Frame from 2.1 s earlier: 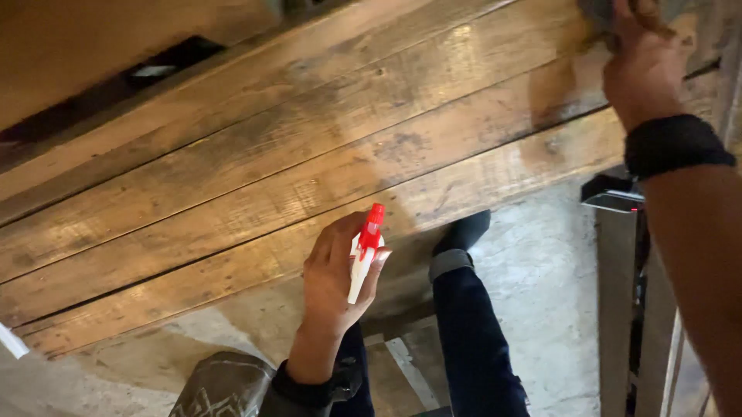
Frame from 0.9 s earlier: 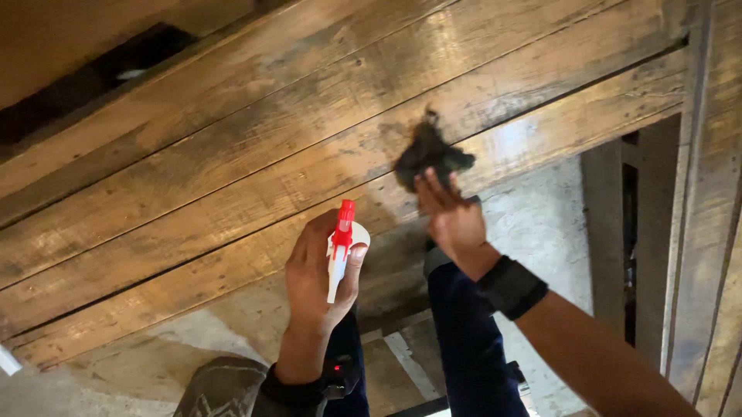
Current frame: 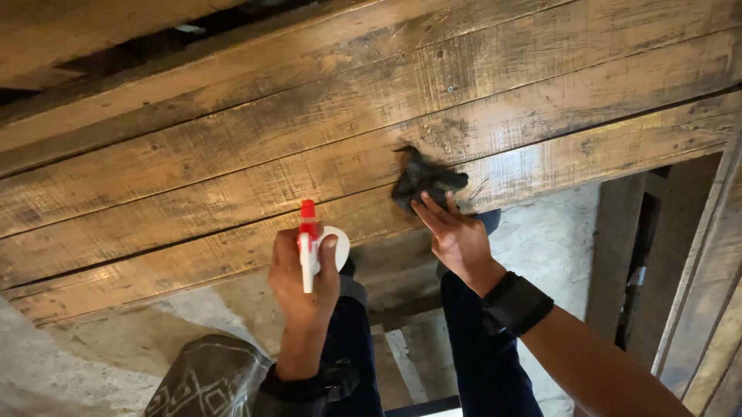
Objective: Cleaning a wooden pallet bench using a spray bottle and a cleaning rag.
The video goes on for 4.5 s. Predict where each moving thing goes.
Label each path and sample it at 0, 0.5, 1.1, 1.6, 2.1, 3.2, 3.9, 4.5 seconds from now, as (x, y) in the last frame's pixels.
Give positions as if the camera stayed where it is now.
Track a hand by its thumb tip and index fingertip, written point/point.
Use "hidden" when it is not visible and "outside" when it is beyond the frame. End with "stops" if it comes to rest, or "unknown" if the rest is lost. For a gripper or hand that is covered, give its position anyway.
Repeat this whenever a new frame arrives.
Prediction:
white spray bottle with red nozzle: (319, 246) (308, 253) (340, 277) (342, 278) (334, 261) (286, 298) (273, 307) (277, 300)
dark green cleaning rag: (425, 182) (424, 180) (534, 124) (630, 91) (601, 85) (349, 214) (611, 9) (640, 65)
left hand: (333, 235)/(314, 228) (328, 245)/(301, 237) (361, 275)/(345, 257) (354, 272)/(339, 267) (357, 259)/(336, 237) (318, 291)/(283, 262) (302, 298)/(268, 272) (301, 293)/(273, 265)
right hand: (441, 227)/(417, 202) (438, 227)/(414, 201) (544, 180)/(530, 151) (642, 147)/(639, 119) (580, 118)/(603, 78) (370, 247)/(333, 232) (595, 47)/(610, 5) (604, 102)/(634, 65)

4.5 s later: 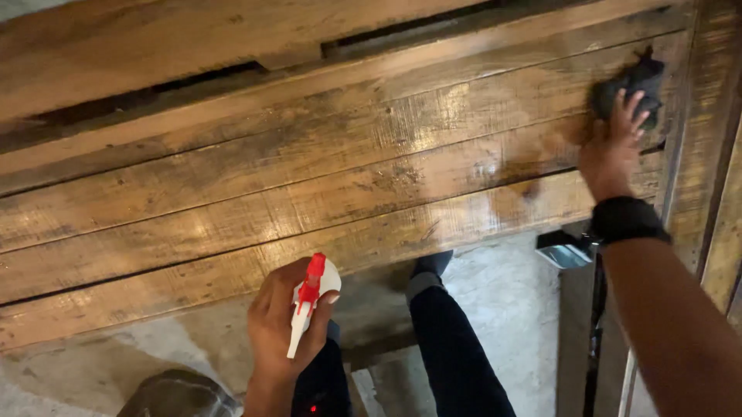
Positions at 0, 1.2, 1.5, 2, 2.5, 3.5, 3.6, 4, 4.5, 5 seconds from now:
white spray bottle with red nozzle: (313, 295) (320, 325) (305, 299) (294, 303) (300, 308) (290, 328) (289, 331) (265, 322) (267, 331) (290, 318)
dark green cleaning rag: (627, 93) (365, 234) (365, 218) (472, 156) (465, 154) (491, 160) (492, 161) (492, 163) (501, 149) (466, 127)
left hand: (335, 289)/(311, 261) (340, 323)/(323, 288) (331, 303)/(301, 275) (322, 304)/(292, 288) (328, 308)/(295, 299) (318, 330)/(289, 308) (315, 331)/(289, 316) (290, 317)/(260, 309) (289, 325)/(262, 312) (314, 313)/(284, 293)
right hand: (596, 123)/(622, 93) (373, 263)/(348, 238) (384, 254)/(354, 232) (471, 195)/(462, 158) (462, 190)/(457, 157) (493, 195)/(482, 168) (492, 194)/(482, 168) (488, 196)/(483, 169) (489, 168)/(506, 140) (438, 146)/(453, 113)

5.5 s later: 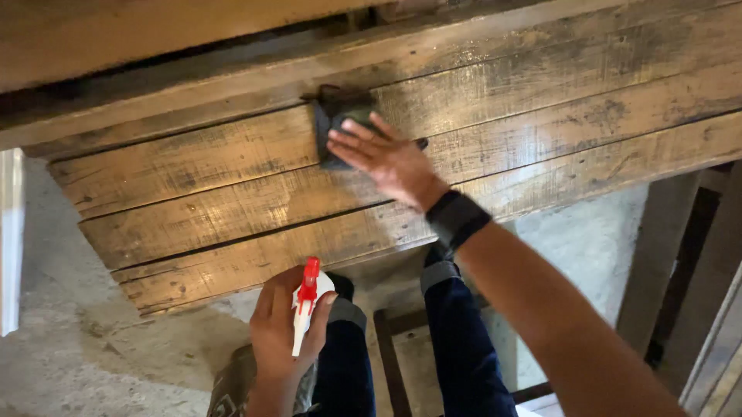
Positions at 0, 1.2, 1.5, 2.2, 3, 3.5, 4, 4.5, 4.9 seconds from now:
white spray bottle with red nozzle: (310, 301) (344, 304) (319, 313) (305, 305) (225, 291) (211, 292) (253, 298) (285, 312) (253, 324)
dark green cleaning rag: (350, 126) (464, 167) (363, 237) (496, 172) (488, 169) (487, 165) (483, 166) (478, 166) (467, 165)
left hand: (333, 292)/(307, 272) (368, 300)/(346, 278) (341, 308)/(323, 286) (333, 309)/(303, 294) (240, 279)/(217, 277) (219, 274)/(188, 271) (275, 289)/(248, 289) (306, 309)/(285, 295) (276, 324)/(254, 310)
right hand: (373, 166)/(330, 142) (448, 204)/(449, 171) (381, 274)/(353, 246) (492, 207)/(482, 175) (476, 201)/(475, 170) (475, 197)/(476, 166) (473, 199)/(472, 169) (466, 198)/(466, 169) (461, 197)/(457, 169)

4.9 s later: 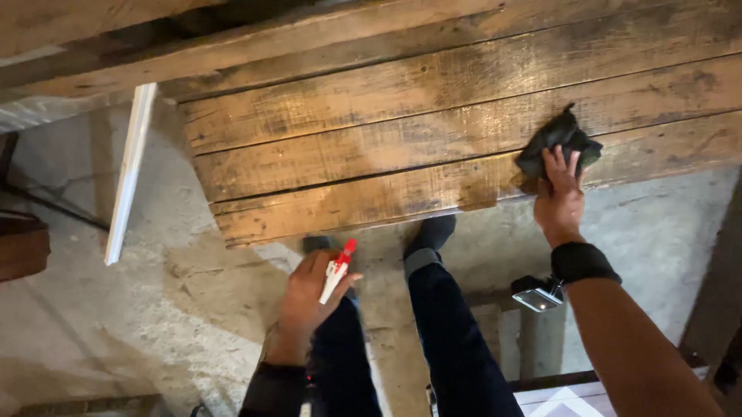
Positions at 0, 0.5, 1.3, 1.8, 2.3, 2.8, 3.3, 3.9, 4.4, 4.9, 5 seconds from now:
white spray bottle with red nozzle: (336, 273) (288, 294) (284, 298) (279, 299) (272, 289) (276, 290) (288, 291) (313, 278) (313, 277) (329, 226) (339, 222)
dark green cleaning rag: (558, 147) (573, 130) (322, 230) (461, 53) (393, 73) (335, 140) (556, 73) (593, 120) (378, 228) (451, 213) (497, 203)
left hand: (357, 277)/(339, 261) (313, 296)/(292, 272) (313, 301)/(287, 265) (302, 299)/(275, 262) (297, 293)/(269, 253) (319, 295)/(297, 256) (346, 293)/(325, 257) (382, 275)/(354, 242) (394, 290)/(356, 245) (399, 251)/(351, 212) (398, 245)/(358, 207)
right hand: (544, 181)/(546, 151) (550, 156)/(580, 123) (332, 256)/(304, 236) (460, 88)/(464, 46) (366, 118)/(373, 62) (335, 180)/(314, 153) (551, 118)/(555, 72) (558, 165)/(575, 129) (386, 261)/(362, 242) (484, 248)/(459, 227) (509, 245)/(491, 220)

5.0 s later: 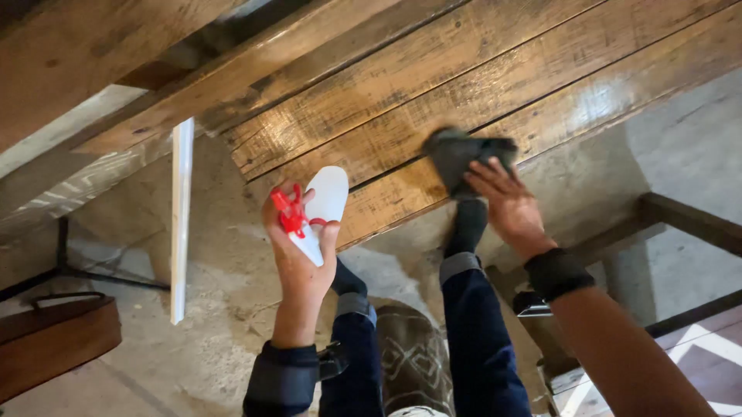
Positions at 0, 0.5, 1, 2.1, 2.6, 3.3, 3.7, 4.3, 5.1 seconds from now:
white spray bottle with red nozzle: (313, 212) (324, 199) (278, 246) stops
dark green cleaning rag: (466, 160) (503, 187) (542, 252) hidden hidden hidden hidden hidden hidden
left hand: (334, 222)/(279, 191) (362, 213)/(295, 178) (404, 346)/(378, 306) unknown
right hand: (490, 203)/(462, 180) (526, 184)/(525, 158) (581, 260)/(567, 218) unknown

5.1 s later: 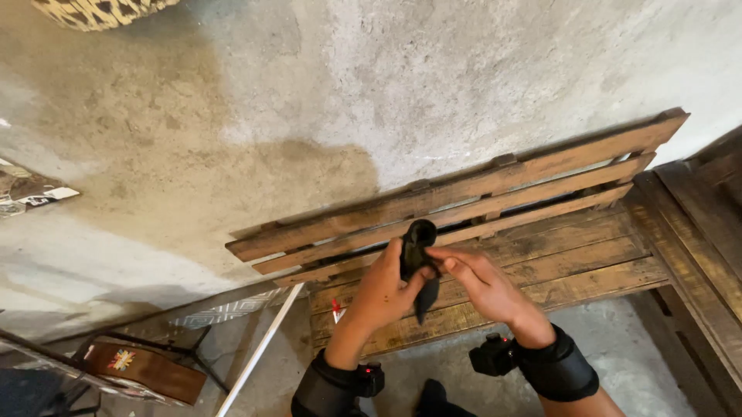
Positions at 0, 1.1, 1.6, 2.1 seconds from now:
dark green cleaning rag: (420, 264) (411, 260) (399, 288) (427, 258)
left hand: (431, 273)/(411, 249) (384, 249)/(382, 236) (410, 261)/(407, 257) (367, 266)/(382, 258)
right hand: (447, 258)/(431, 248) (446, 255)/(442, 251) (408, 287)/(402, 256) (435, 248)/(429, 242)

